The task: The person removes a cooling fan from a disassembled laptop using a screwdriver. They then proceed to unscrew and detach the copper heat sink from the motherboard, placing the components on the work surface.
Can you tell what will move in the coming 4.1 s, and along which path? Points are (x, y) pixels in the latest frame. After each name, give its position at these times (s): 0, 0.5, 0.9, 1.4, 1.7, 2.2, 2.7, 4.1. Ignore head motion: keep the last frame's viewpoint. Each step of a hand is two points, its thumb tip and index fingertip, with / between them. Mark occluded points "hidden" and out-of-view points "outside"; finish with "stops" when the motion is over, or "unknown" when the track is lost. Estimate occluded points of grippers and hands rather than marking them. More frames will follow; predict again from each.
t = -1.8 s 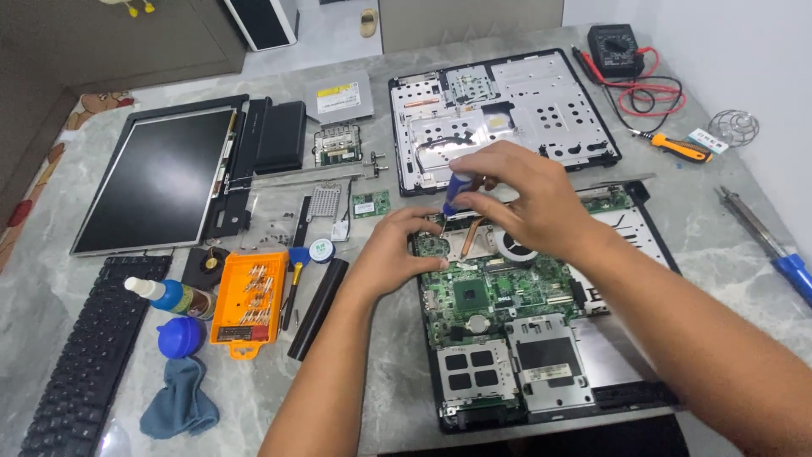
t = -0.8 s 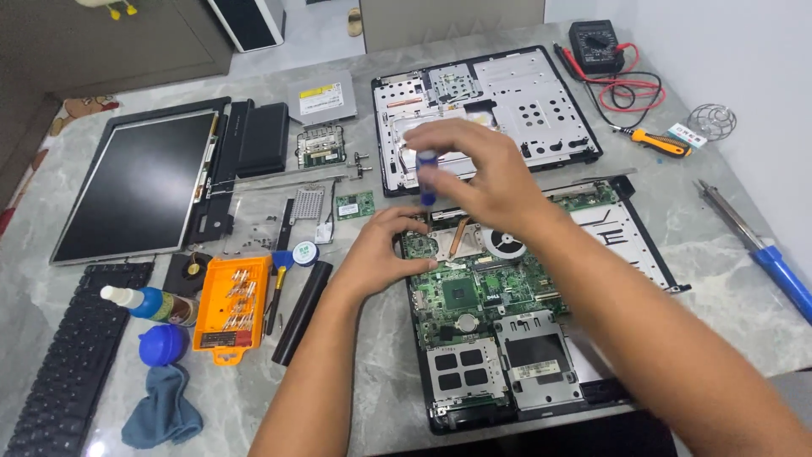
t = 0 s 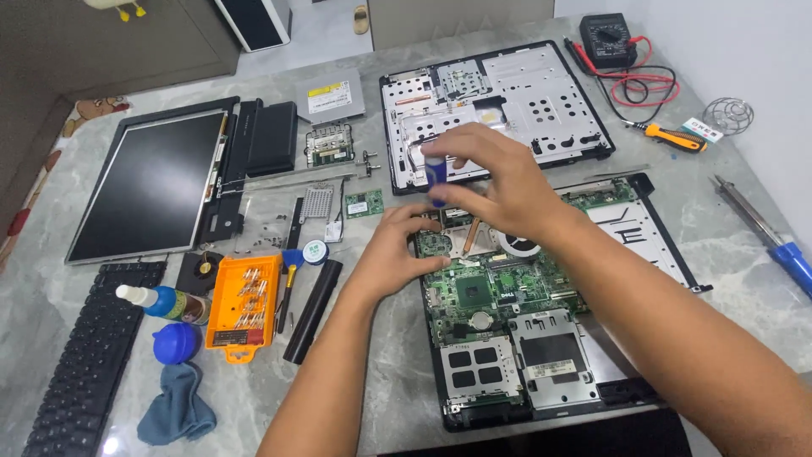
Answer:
blue-handled screwdriver: (438, 188) (462, 186) (458, 188) (461, 180) (462, 183) (454, 185) (460, 212) (467, 212)
right hand: (433, 179)/(426, 144) (465, 183)/(455, 140) (468, 184)/(460, 145) (461, 184)/(466, 138) (461, 180)/(463, 133) (445, 200)/(451, 141) (456, 214)/(451, 161) (464, 204)/(452, 168)

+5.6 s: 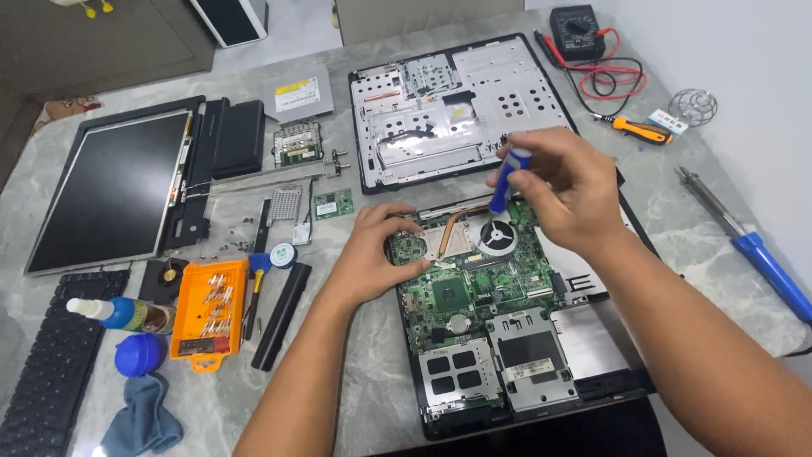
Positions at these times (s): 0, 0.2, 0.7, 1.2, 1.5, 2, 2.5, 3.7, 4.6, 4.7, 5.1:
blue-handled screwdriver: (504, 190) (499, 191) (486, 205) (493, 198) (487, 195) (492, 194) (492, 193) (487, 191) (501, 186) (504, 186) (452, 215)
right hand: (505, 174)/(506, 138) (501, 174)/(501, 141) (492, 194)/(480, 159) (481, 203)/(486, 163) (486, 192)/(483, 158) (484, 187)/(480, 153) (483, 195)/(492, 147) (485, 193)/(480, 146) (509, 187)/(503, 133) (511, 186)/(509, 131) (458, 217)/(464, 168)

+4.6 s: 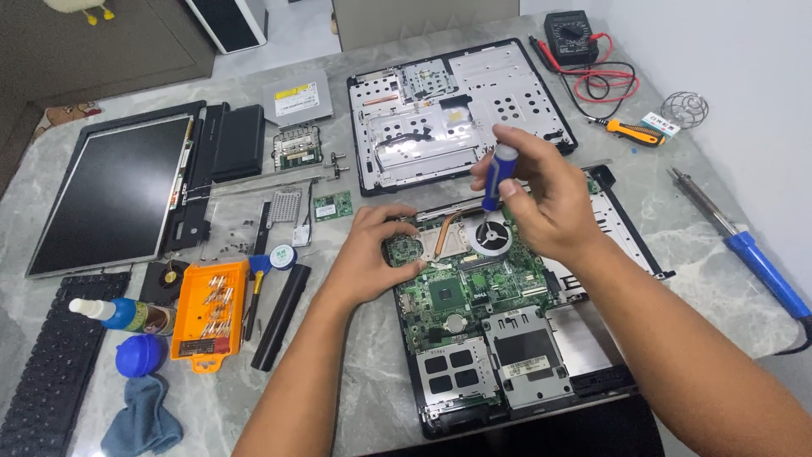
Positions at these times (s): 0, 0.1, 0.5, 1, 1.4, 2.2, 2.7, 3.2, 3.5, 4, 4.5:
blue-handled screwdriver: (496, 185) (499, 185) (449, 214) (431, 219) (404, 226) (408, 214) (412, 211) (412, 209) (416, 213) (489, 178) (485, 188)
right hand: (504, 186)/(497, 134) (506, 185)/(503, 132) (454, 216)/(460, 168) (431, 226)/(428, 185) (398, 209)/(369, 193) (394, 224)/(385, 175) (408, 206)/(394, 165) (406, 213)/(397, 162) (407, 216)/(396, 166) (489, 173)/(482, 126) (490, 180)/(483, 139)

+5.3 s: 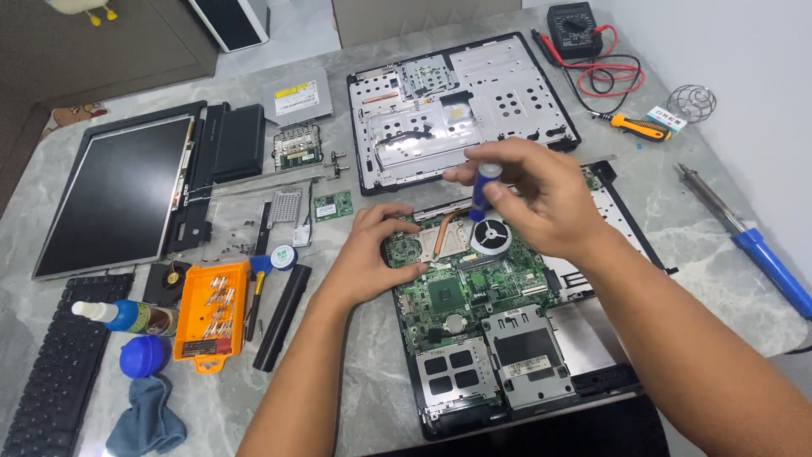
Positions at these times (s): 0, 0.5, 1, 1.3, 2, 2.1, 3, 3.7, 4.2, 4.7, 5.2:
blue-handled screwdriver: (482, 198) (477, 196) (475, 190) (470, 196) (475, 193) (482, 183) (478, 174) (466, 177) (466, 169) (469, 171) (479, 165)
right hand: (478, 187)/(463, 161) (462, 202)/(467, 157) (471, 190)/(467, 143) (465, 200)/(458, 150) (467, 204)/(466, 143) (481, 187)/(478, 128) (480, 172)/(480, 122) (451, 184)/(461, 135) (454, 178)/(466, 123) (459, 179)/(471, 116) (478, 173)/(488, 107)

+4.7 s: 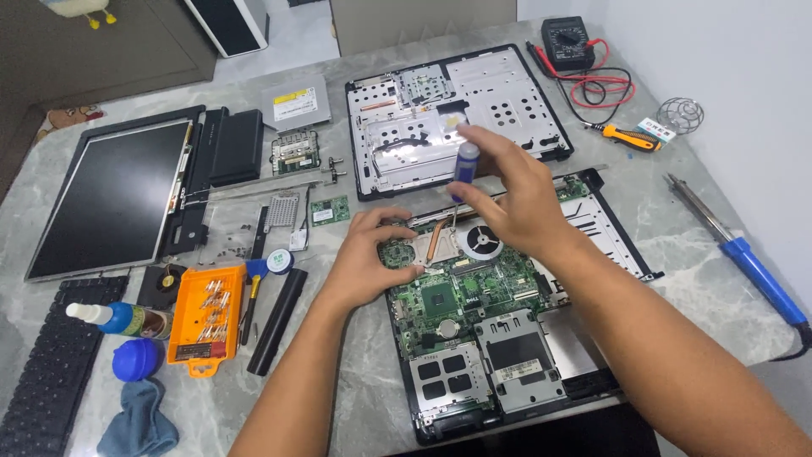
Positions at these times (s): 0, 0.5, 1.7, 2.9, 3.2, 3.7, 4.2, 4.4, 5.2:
blue-handled screwdriver: (463, 178) (473, 172) (519, 159) (548, 127) (529, 144) (505, 183) (500, 179) (492, 184) (470, 209)
copper heat sink: (435, 239) (435, 239) (443, 236) (358, 157) (359, 156) (419, 189) (422, 197) (394, 182) (266, 198)
left hand: (419, 275)/(416, 240) (420, 276)/(416, 242) (418, 282)/(413, 247) (331, 223)/(347, 192) (329, 222)/(345, 195) (398, 248)/(379, 198) (405, 237)/(391, 206) (377, 220)/(363, 200) (302, 201)/(279, 189)
right hand: (454, 186)/(465, 124) (472, 179)/(482, 115) (514, 159)/(531, 107) (549, 128)/(566, 73) (517, 148)/(553, 75) (467, 195)/(478, 127) (457, 186)/(460, 168) (453, 193)/(456, 146) (451, 224)/(452, 200)

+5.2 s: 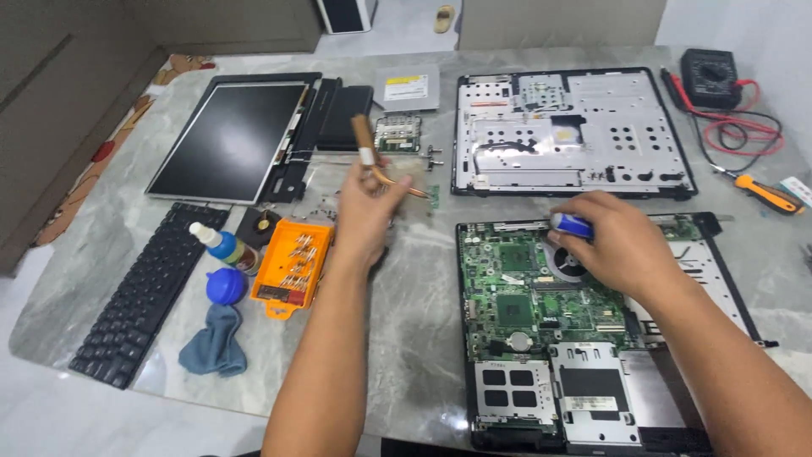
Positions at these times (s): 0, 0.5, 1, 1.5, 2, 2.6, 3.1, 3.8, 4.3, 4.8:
blue-handled screwdriver: (575, 226) (524, 264) (534, 262) (575, 235) (519, 207) (448, 275) (436, 280) (420, 275) (426, 249) (438, 226)
copper heat sink: (381, 169) (474, 208) (488, 202) (528, 173) (472, 180) (410, 245) (403, 251) (391, 241) (400, 252) (403, 247)
left hand: (411, 179)/(390, 163) (495, 231)/(481, 202) (486, 221)/(477, 184) (449, 307)/(446, 236) (460, 301)/(459, 251) (354, 186)/(344, 172) (382, 246)/(371, 234) (358, 254)/(362, 229) (385, 252)/(386, 221) (398, 271)/(396, 216)
right hand: (551, 236)/(556, 213) (492, 278)/(495, 219) (506, 265)/(522, 206) (537, 237)/(559, 178) (485, 220)/(486, 171) (434, 289)/(430, 255) (425, 292)/(422, 259) (410, 289)/(406, 250) (415, 263)/(411, 235) (441, 237)/(432, 214)

